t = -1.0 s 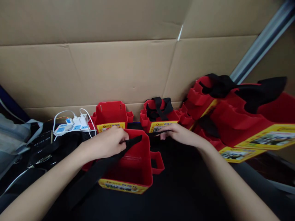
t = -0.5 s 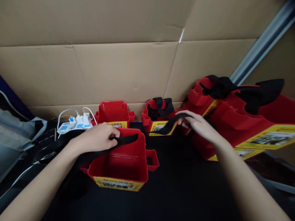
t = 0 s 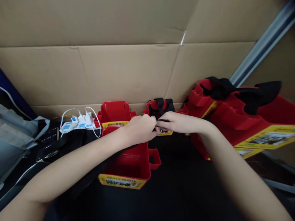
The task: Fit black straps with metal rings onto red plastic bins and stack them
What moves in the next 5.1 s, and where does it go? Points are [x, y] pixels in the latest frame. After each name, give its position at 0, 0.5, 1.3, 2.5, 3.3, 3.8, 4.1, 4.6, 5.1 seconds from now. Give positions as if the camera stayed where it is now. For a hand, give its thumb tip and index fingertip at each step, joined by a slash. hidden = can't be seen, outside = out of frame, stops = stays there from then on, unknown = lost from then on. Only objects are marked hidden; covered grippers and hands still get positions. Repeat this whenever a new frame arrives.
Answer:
red plastic bin with yellow label: [125, 161] [125, 161] [125, 161] [125, 161] [129, 153] [132, 150] [133, 148] [128, 153] [131, 156]
black strap with metal rings: [111, 161] [145, 100] [118, 164] [126, 148] [118, 155] [126, 164] [116, 123] [118, 146] [96, 163]
left hand: [157, 128]/[152, 126] [130, 99]/[131, 105] [156, 107]/[147, 104] [80, 145]/[79, 147] [111, 135]/[109, 135] [127, 145]/[126, 157] [130, 160]/[134, 168] [123, 125]/[117, 133] [114, 129]/[110, 134]
right hand: [156, 123]/[159, 133] [187, 114]/[181, 108] [173, 114]/[170, 115] [166, 157]/[165, 154] [129, 123]/[122, 118] [126, 127]/[112, 120] [124, 131]/[120, 133] [123, 135]/[117, 138] [131, 129]/[126, 125]

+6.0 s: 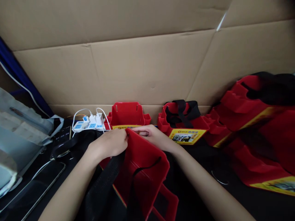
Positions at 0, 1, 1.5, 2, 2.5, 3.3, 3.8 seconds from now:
red plastic bin with yellow label: [141, 172] [140, 173] [140, 173] [143, 169] [145, 165] stops
black strap with metal rings: [111, 173] [107, 174] [134, 179] [137, 175] [143, 172] [148, 170] [159, 156]
left hand: [127, 136]/[123, 145] [126, 136]/[125, 139] [124, 141]/[124, 141] unknown
right hand: [134, 136]/[127, 130] [129, 131]/[126, 132] [143, 127]/[138, 122] [144, 125]/[143, 126] [154, 132]/[151, 134] [183, 136]/[181, 132] [177, 136]/[172, 132]

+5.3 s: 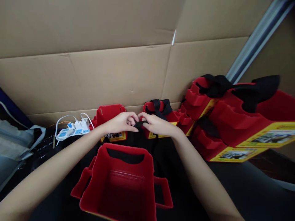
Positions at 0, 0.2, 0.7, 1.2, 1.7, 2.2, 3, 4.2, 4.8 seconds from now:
black strap with metal rings: [138, 126] [123, 123] [131, 125] [124, 123] [125, 121] [124, 122] [124, 117] [124, 118] [128, 118]
left hand: [136, 130]/[136, 122] [112, 132]/[115, 126] [132, 129]/[132, 134] [126, 124]/[123, 134] [123, 120]/[120, 131] [124, 123]/[121, 130] [125, 115]/[123, 118] [127, 120]/[123, 118] [126, 123]/[124, 118]
right hand: [144, 123]/[138, 120] [154, 119]/[147, 117] [135, 125]/[138, 129] [152, 161]/[149, 157] [145, 145]/[144, 141] [134, 140]/[134, 137] [130, 111]/[132, 110] [129, 114]/[132, 114] [129, 114]/[131, 113]

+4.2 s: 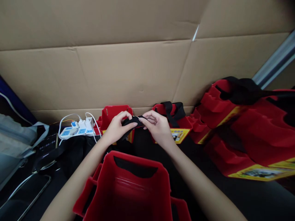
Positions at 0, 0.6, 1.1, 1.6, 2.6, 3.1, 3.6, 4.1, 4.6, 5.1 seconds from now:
black strap with metal rings: [133, 122] [138, 122] [138, 125] [138, 129] [121, 116] [121, 113] [114, 117] [118, 128] [130, 125] [133, 128]
left hand: [137, 124]/[132, 122] [136, 128]/[133, 122] [138, 132]/[138, 125] [135, 128]/[138, 125] [113, 105]/[109, 108] [109, 100]/[103, 103] [96, 101]/[93, 106] [115, 108]/[114, 107] [131, 121]/[136, 120] [131, 125]/[133, 127]
right hand: [139, 118]/[143, 118] [140, 119]/[141, 117] [138, 123]/[139, 117] [136, 126]/[140, 124] [136, 132]/[135, 134] [136, 129]/[135, 130] [135, 129]/[138, 129] [134, 132]/[131, 132] [136, 124]/[135, 123] [137, 123]/[135, 120]

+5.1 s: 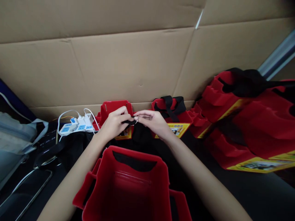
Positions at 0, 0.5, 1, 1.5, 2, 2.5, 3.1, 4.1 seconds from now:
black strap with metal rings: [132, 123] [132, 118] [133, 120] [139, 113] [138, 124] [140, 122] [140, 121] [138, 126]
left hand: [130, 120]/[133, 122] [132, 121]/[132, 117] [129, 120]/[129, 112] [130, 113]/[127, 112] [135, 129]/[135, 129] [138, 125]/[133, 117] [132, 124]/[129, 123] [134, 129]/[133, 129]
right hand: [136, 117]/[134, 115] [141, 117]/[140, 110] [151, 121]/[146, 118] [136, 118]/[142, 117] [137, 133]/[135, 111] [138, 128]/[135, 119] [139, 125]/[139, 118] [137, 134]/[133, 122]

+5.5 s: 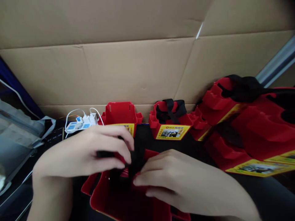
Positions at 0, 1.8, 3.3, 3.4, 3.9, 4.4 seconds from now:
red plastic bin with yellow label: [129, 192] [138, 177] [177, 102] [178, 104] stops
black strap with metal rings: [134, 161] [137, 171] [178, 88] stops
red plastic bin with yellow label: [120, 118] [120, 118] [120, 118] [120, 118] [120, 118] [120, 133]
left hand: [122, 157]/[128, 159] [122, 194]/[135, 198] [120, 168]/[129, 169] [120, 169]/[129, 168] [124, 173]/[132, 168] [103, 155]/[101, 147]
right hand: [149, 182]/[140, 183] [155, 212]/[150, 215] [197, 107]/[187, 99] [194, 110]/[189, 95] [149, 149]/[139, 140] [135, 136]/[133, 134]

